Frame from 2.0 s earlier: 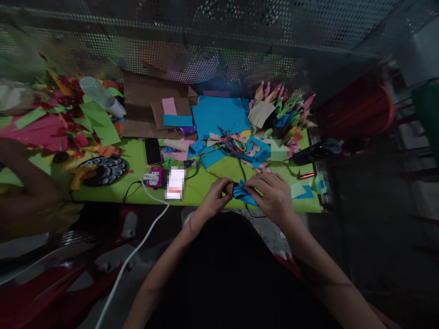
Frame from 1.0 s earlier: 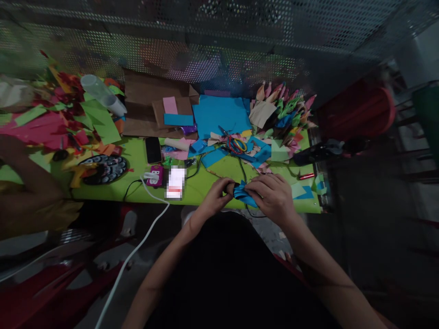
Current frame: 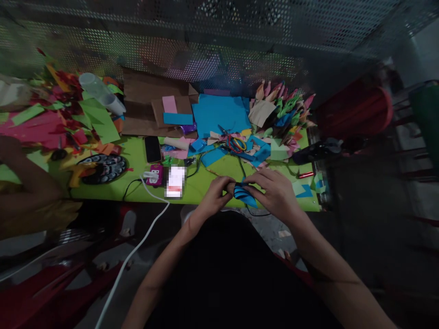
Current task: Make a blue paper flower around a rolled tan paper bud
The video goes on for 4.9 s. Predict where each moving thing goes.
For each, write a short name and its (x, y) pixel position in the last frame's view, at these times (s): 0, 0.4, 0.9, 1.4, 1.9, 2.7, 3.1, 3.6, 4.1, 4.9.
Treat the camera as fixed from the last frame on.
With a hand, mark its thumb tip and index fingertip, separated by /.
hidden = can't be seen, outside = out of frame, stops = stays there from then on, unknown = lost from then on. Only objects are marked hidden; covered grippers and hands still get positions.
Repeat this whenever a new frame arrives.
left hand: (232, 192)/(236, 187) (232, 192)/(236, 187) (230, 194)/(237, 188) (230, 192)/(236, 187) (229, 193)/(236, 187) (229, 194)/(235, 189) (230, 193)/(236, 188) (229, 194)/(236, 189) (231, 195)/(236, 193) (231, 197)/(235, 197)
right hand: (244, 185)/(243, 184) (246, 187)/(247, 188) (246, 187)/(243, 188) (245, 185)/(245, 187) (246, 185)/(244, 186) (248, 185)/(248, 190) (245, 187)/(244, 191) (243, 185)/(246, 191) (243, 187)/(245, 193) (241, 188)/(243, 193)

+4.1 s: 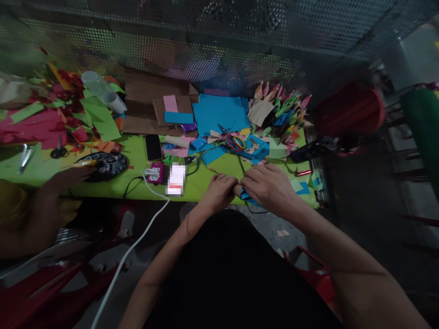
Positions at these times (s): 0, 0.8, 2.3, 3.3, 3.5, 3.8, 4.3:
blue paper flower with tan bud: (244, 194) (244, 195) (242, 184) (240, 201) (239, 201) stops
left hand: (232, 191)/(236, 189) (232, 193)/(236, 192) (232, 186)/(234, 174) (231, 198)/(233, 199) (232, 200)/(232, 201) (234, 204)/(231, 205) (234, 206)/(231, 207)
right hand: (244, 181)/(246, 188) (242, 182)/(244, 187) (257, 174)/(254, 179) (242, 193)/(237, 193) (241, 195)/(237, 197) (240, 195)/(235, 196) (240, 196)/(239, 199)

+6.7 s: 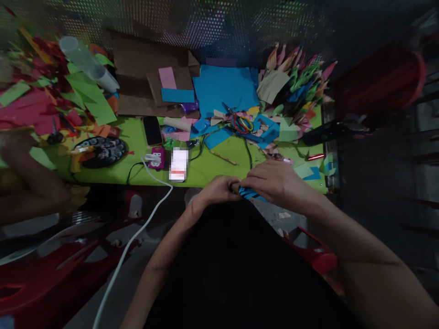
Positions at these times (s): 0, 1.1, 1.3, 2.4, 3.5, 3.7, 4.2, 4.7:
blue paper flower with tan bud: (248, 193) (249, 191) (249, 191) (251, 192) (250, 191) (250, 182) (246, 174) (237, 150)
left hand: (240, 199)/(237, 195) (243, 197)/(237, 195) (242, 196)/(237, 194) (242, 197)/(236, 197) (243, 195)/(240, 194) (246, 191)/(245, 187) (249, 182)/(243, 173) (243, 168)/(233, 162)
right hand: (247, 183)/(240, 185) (249, 182)/(245, 184) (250, 179)/(249, 185) (249, 181)/(249, 187) (244, 179)/(241, 182) (251, 173)/(241, 173) (248, 172)/(238, 168) (248, 160)/(241, 159)

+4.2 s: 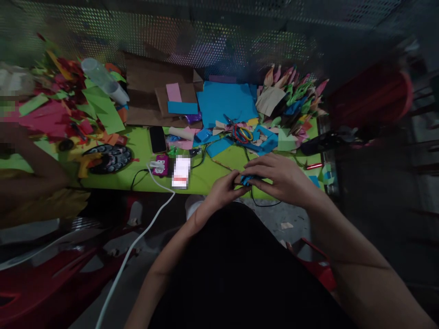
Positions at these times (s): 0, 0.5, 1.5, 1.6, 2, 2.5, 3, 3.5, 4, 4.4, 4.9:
blue paper flower with tan bud: (247, 181) (238, 158) (239, 158) (239, 158) (239, 161) (238, 162) (237, 166) (239, 160) (239, 161) (212, 161) (206, 168)
left hand: (250, 188)/(244, 180) (243, 175)/(234, 170) (243, 174)/(235, 169) (244, 174)/(235, 169) (245, 175)/(235, 171) (239, 176)/(239, 176) (229, 171)/(237, 177) unknown
right hand: (249, 179)/(239, 175) (248, 168)/(242, 167) (248, 167)/(244, 166) (246, 168)/(243, 168) (244, 170)/(242, 172) (253, 164)/(249, 164) (247, 170)/(244, 169) (246, 171)/(242, 172) (246, 172)/(242, 171) (274, 153)/(272, 151) (230, 170)/(230, 170)

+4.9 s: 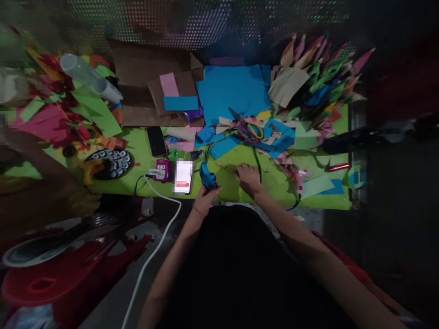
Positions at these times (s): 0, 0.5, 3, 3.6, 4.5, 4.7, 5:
blue paper flower with tan bud: (208, 177) (216, 182) (224, 187) (228, 187) (231, 187) (228, 181) (229, 180)
thin wooden paintbrush: (230, 170) (253, 171) (266, 196) (259, 206) (261, 200) (278, 199) (244, 193)
left hand: (222, 187)/(216, 187) (227, 193)/(222, 189) (234, 198)/(230, 192) (234, 198)/(230, 189) (239, 202)/(236, 193) (234, 194)/(228, 192) (233, 193)/(224, 195)
right hand: (236, 173)/(237, 172) (258, 186)/(254, 172) (270, 197)/(257, 195) (254, 206)/(246, 207) (258, 196)/(250, 196) (275, 194)/(260, 194) (237, 196)/(234, 194)

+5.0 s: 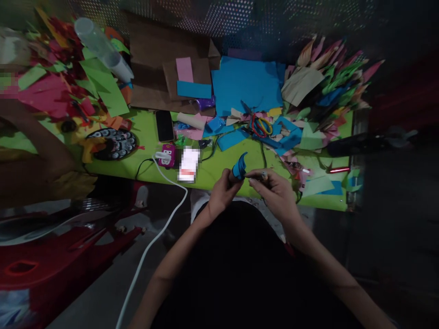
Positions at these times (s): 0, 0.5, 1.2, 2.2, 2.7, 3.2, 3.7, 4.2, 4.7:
thin wooden paintbrush: (259, 176) (258, 175) (253, 181) (262, 180) (258, 181) (264, 175) (259, 183) (265, 176) (269, 175)
left hand: (242, 182)/(232, 183) (241, 182)/(234, 182) (238, 182)/(236, 177) (246, 182)/(243, 178) (246, 184)/(240, 183) stops
right hand: (251, 180)/(246, 179) (248, 178)/(245, 176) (240, 182)/(243, 184) (249, 180)/(247, 178) (249, 180)/(245, 180) (252, 176)/(252, 175) (253, 181)/(245, 181) (253, 181)/(254, 181) (254, 179)/(258, 179)

